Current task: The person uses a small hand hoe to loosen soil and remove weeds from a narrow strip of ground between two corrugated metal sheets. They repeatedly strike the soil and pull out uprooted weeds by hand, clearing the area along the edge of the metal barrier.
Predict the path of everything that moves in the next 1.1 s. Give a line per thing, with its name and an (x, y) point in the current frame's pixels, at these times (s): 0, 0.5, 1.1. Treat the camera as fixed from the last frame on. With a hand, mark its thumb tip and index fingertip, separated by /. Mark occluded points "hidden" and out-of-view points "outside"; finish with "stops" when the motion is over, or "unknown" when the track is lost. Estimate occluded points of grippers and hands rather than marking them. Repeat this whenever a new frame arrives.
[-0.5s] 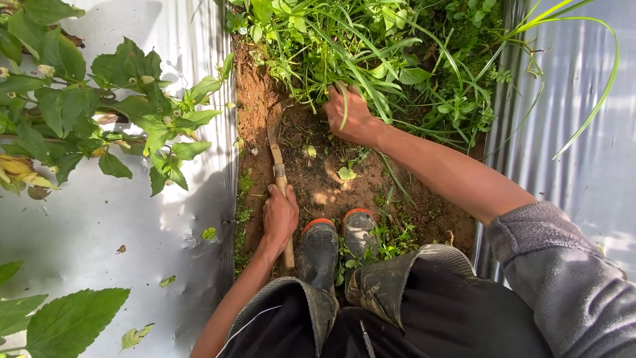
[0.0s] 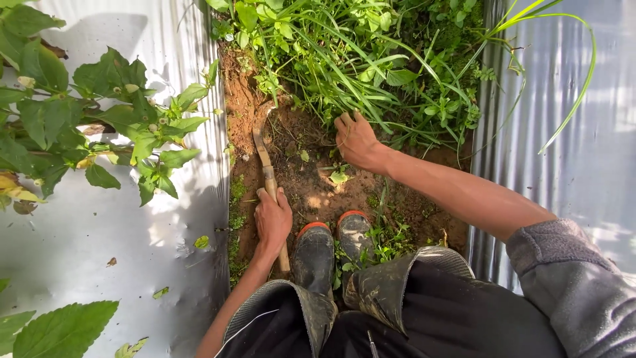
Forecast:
small hand hoe with curved blade and wooden handle: (269, 179) (261, 171) (279, 151)
clump of green weeds: (340, 99) (333, 65) (335, 76)
left hand: (280, 191)/(267, 191) (278, 188)/(268, 187) (286, 170)/(277, 170)
right hand: (345, 144)/(344, 137) (315, 87)/(306, 63) (332, 106)/(316, 83)

